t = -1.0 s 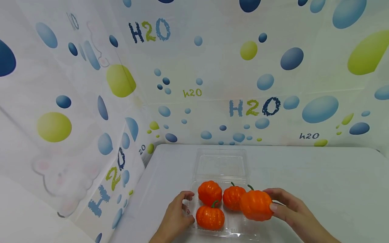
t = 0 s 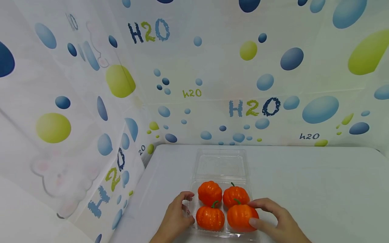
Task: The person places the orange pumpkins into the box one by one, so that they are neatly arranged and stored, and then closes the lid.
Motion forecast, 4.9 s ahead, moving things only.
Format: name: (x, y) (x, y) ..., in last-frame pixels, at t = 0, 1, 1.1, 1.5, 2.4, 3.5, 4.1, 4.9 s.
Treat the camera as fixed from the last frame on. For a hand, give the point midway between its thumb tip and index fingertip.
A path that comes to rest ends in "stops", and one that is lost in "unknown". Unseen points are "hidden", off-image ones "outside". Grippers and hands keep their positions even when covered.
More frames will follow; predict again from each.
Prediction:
left hand: (189, 209) (189, 208) (189, 208) (189, 208) (189, 206) (184, 172) (182, 140) (170, 139)
right hand: (243, 209) (237, 213) (236, 213) (233, 217) (233, 216) (237, 203) (238, 155) (253, 136)

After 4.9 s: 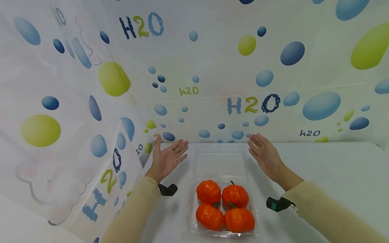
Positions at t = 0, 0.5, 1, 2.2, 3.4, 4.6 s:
clear plastic hinged box lid: (220, 161) (220, 161) (220, 161) (220, 159) (220, 152) (218, 156)
left hand: (167, 138) (166, 153) (171, 155) (173, 153) (168, 146) (165, 152)
right hand: (252, 135) (258, 151) (257, 153) (254, 151) (255, 143) (259, 147)

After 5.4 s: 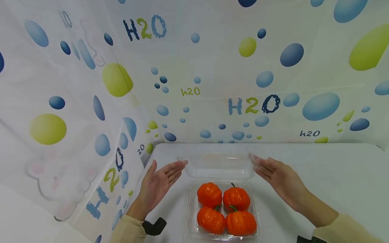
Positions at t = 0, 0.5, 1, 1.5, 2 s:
clear plastic hinged box lid: (218, 165) (221, 177) (221, 189) (222, 202) (221, 208)
left hand: (165, 161) (171, 175) (175, 186) (176, 197) unknown
right hand: (257, 161) (254, 176) (256, 186) (255, 196) unknown

